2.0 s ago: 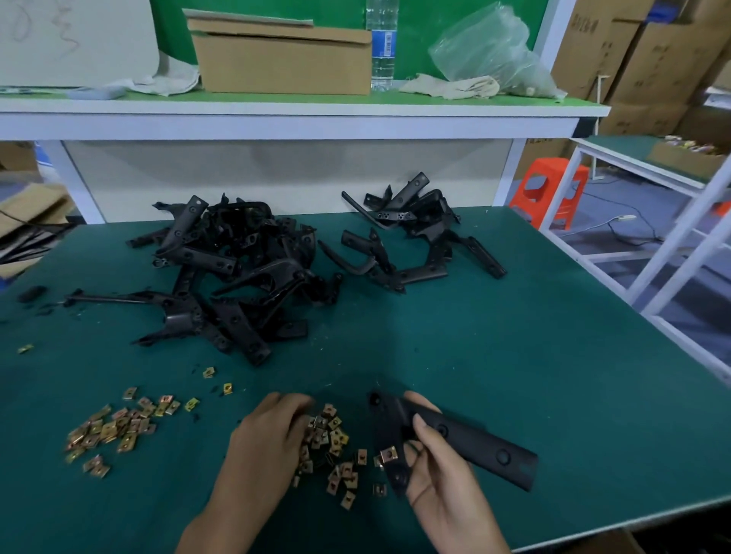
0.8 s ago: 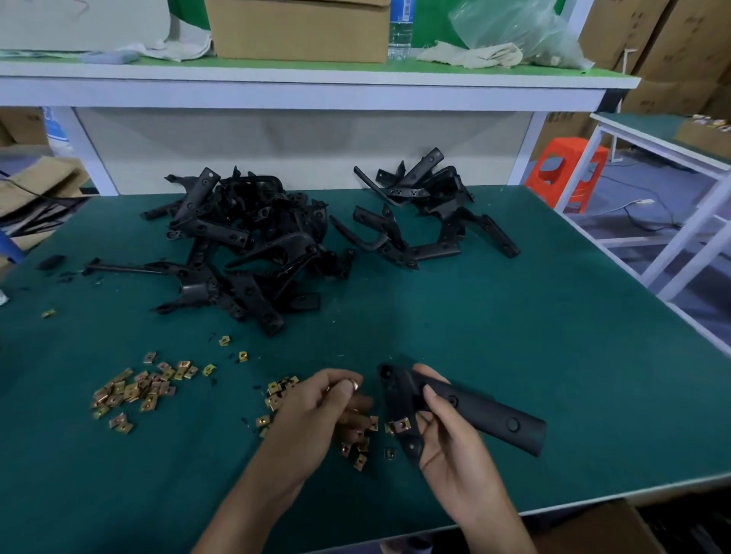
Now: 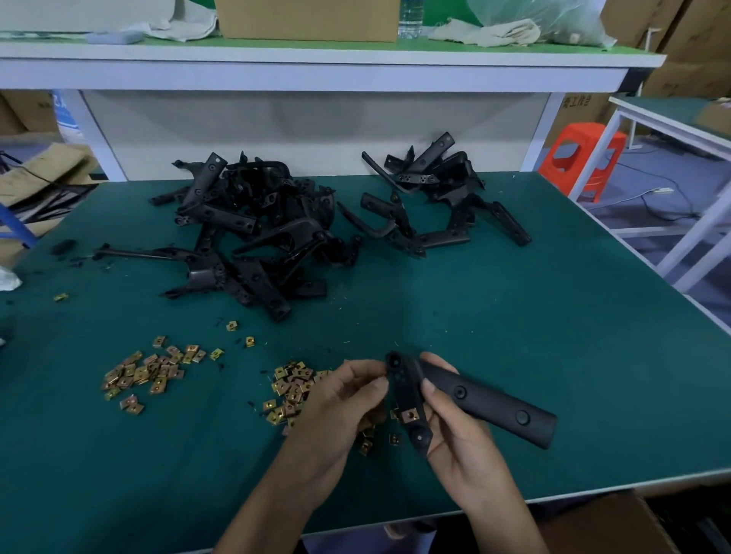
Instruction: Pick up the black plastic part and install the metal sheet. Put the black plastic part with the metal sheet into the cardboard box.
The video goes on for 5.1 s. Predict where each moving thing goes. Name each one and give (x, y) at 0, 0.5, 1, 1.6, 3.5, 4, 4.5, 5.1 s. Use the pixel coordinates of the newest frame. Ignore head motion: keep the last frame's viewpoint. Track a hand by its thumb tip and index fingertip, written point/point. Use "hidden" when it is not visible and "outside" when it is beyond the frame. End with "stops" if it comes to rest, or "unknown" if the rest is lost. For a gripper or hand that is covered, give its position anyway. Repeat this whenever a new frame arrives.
black angled plastic part: (434, 239) (434, 239) (434, 239) (434, 239) (431, 232) (427, 382) (520, 406) (489, 388)
brass metal clip: (410, 416) (407, 418) (400, 422) (395, 428) hidden hidden hidden hidden
left hand: (387, 384)/(397, 376) (389, 389)/(391, 371) (379, 387)/(386, 372) (387, 393)/(379, 377) unknown
right hand: (420, 386)/(414, 354) (417, 388)/(414, 358) (409, 391)/(405, 365) (401, 396)/(399, 371) (407, 249)/(399, 251) (399, 461)/(413, 452) (505, 388)/(479, 363) (450, 364)/(432, 350)

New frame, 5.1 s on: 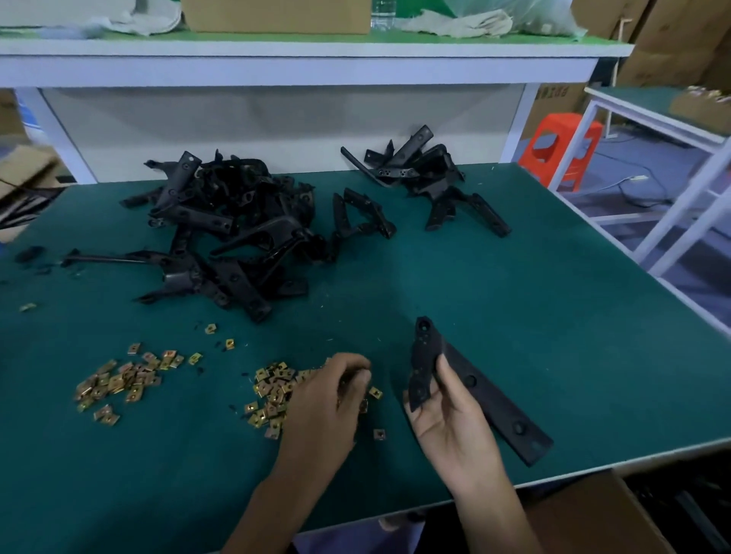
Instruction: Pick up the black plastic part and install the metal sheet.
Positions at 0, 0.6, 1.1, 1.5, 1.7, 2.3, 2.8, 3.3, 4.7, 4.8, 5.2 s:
black angled plastic part: (468, 380) (463, 387) (458, 389) (452, 391) (448, 390) (461, 385) (460, 389) (457, 390) (507, 423) (590, 472) hidden
brass metal clip: hidden hidden (391, 381) (396, 389) (392, 389) (397, 386) (400, 391) (397, 392) (405, 435) (461, 465) hidden
brass metal clip: hidden hidden hidden hidden hidden hidden (340, 353) (351, 351) (451, 412) (459, 417) hidden
left hand: (366, 370)/(371, 367) (378, 377)/(386, 372) (384, 382)/(396, 374) (391, 389)/(400, 384) (390, 389)/(400, 385) (332, 355)/(333, 353) (335, 349)/(337, 358) (345, 350)/(352, 348) (410, 391)/(400, 371) (418, 401)/(412, 378) (380, 383)/(396, 382)
right hand: (431, 358)/(414, 344) (419, 371)/(400, 367) (414, 376)/(393, 368) (403, 375)/(381, 371) (396, 379)/(377, 372) (408, 379)/(388, 362) (410, 382)/(391, 366) (407, 382)/(386, 368) (416, 414)/(391, 411) (471, 446)/(448, 437) outside

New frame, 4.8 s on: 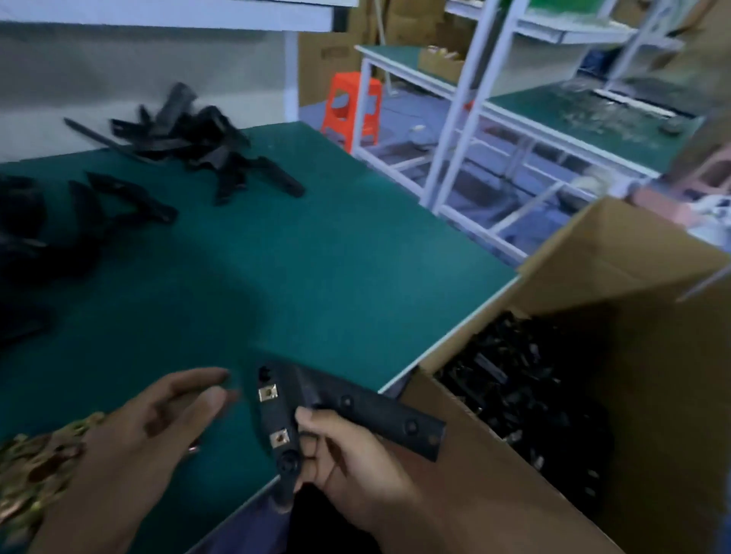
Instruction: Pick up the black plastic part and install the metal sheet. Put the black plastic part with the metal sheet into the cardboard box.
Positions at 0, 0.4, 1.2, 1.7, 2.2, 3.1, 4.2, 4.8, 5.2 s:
black angled plastic part: hidden hidden outside (64, 238) (299, 370) (274, 363) (249, 373) (266, 365) (268, 365)
brass metal clip: hidden hidden hidden hidden hidden hidden (198, 409) (226, 388) (228, 393)
brass metal clip: hidden hidden hidden hidden hidden hidden (176, 383) (192, 383) (180, 361)
left hand: (210, 400)/(215, 374) (184, 393)/(206, 383) (14, 320)/outside (43, 303)/(52, 299) (247, 450)/(250, 449) (183, 379)/(191, 376) (198, 421)/(197, 391) (191, 382)/(191, 361) (177, 365)/(185, 358)
right hand: (285, 415)/(262, 417) (569, 349)/(539, 357) (206, 389)/(196, 370) (207, 383)/(196, 372) (479, 309)/(479, 290) (235, 366)/(239, 331) (212, 386)/(189, 379) (243, 367)/(220, 362) (238, 369)/(209, 366)

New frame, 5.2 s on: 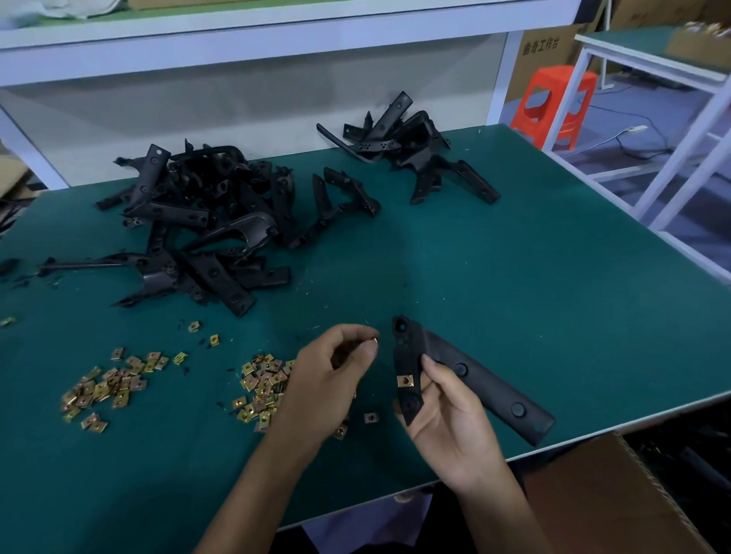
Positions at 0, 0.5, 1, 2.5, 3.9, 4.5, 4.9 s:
black angled plastic part: (222, 283) (222, 283) (222, 283) (222, 283) (450, 338) (463, 352) (475, 351)
brass metal clip: (375, 339) (376, 341) (393, 343) hidden hidden hidden hidden
left hand: (370, 341)/(378, 337) (370, 344)/(380, 337) (393, 348)/(400, 347) (293, 295)/(285, 275) (516, 463)/(522, 405) (356, 391)/(353, 379) (375, 369)/(380, 359)
right hand: (416, 361)/(393, 350) (413, 359)/(382, 351) (411, 364)/(386, 347) (454, 354)/(456, 334) (429, 405)/(461, 373) (453, 334)/(417, 351) (453, 336)/(421, 343)

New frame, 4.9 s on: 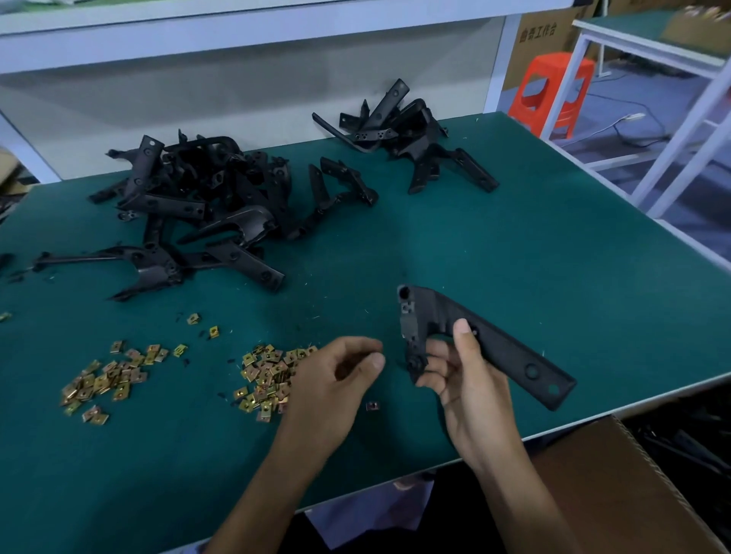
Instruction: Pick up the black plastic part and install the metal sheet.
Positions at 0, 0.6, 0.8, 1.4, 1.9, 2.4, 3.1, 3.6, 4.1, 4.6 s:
black angled plastic part: (477, 335) (471, 342) (466, 340) (455, 342) (467, 340) (466, 341) (460, 346) (450, 350) (472, 394) outside
brass metal clip: hidden (395, 356) (397, 355) (401, 360) (411, 351) (412, 355) (402, 366) (387, 369) (559, 408) outside
brass metal clip: hidden hidden hidden hidden hidden (374, 328) (379, 324) (376, 330) (569, 373) outside
left hand: (376, 357)/(381, 347) (386, 359)/(397, 352) (388, 358)/(402, 351) (391, 362)/(392, 346) (375, 401)/(377, 395) (375, 335)/(387, 325) (387, 333)/(393, 322) (388, 341)/(397, 335) (419, 374)/(405, 356) (493, 401)/(503, 391)
right hand: (454, 323)/(422, 331) (426, 345)/(416, 334) (422, 346)/(408, 333) (409, 355)/(397, 352) (423, 346)/(413, 334) (424, 348)/(402, 337) (410, 357)/(398, 345) (400, 364)/(390, 352) (439, 388)/(449, 368) outside

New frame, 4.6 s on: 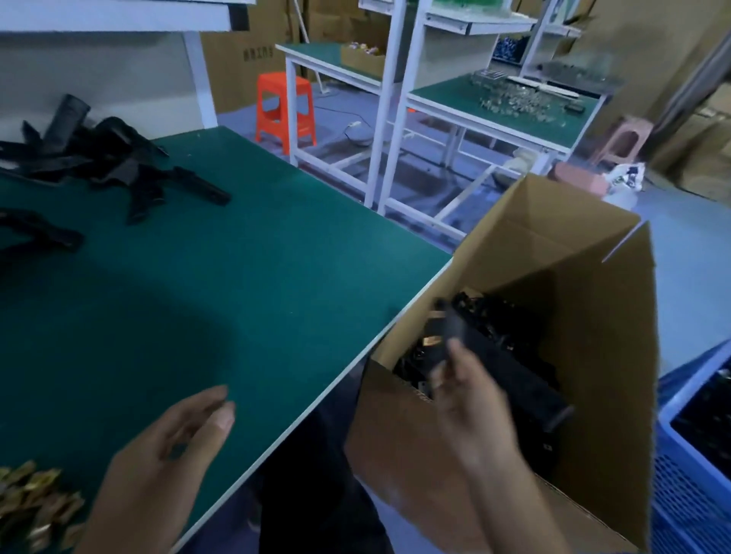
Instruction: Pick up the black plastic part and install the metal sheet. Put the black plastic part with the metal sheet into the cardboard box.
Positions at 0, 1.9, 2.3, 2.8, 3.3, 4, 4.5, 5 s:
black angled plastic part: hidden (168, 385) (154, 396) (153, 402) (150, 408) (158, 405) stops
brass metal clip: hidden hidden hidden hidden hidden hidden (36, 469) (83, 458)
left hand: (232, 411)/(239, 397) (90, 440)/(102, 416) (0, 463)/(8, 463) outside outside outside (29, 482)/(31, 455) (80, 469)/(80, 444)
right hand: (443, 343)/(449, 342) (247, 359)/(241, 339) (139, 381)/(156, 348) (119, 408)/(129, 379) (113, 412)/(120, 387) (115, 410)/(126, 386) (113, 410)/(125, 383) (113, 412)/(117, 384)

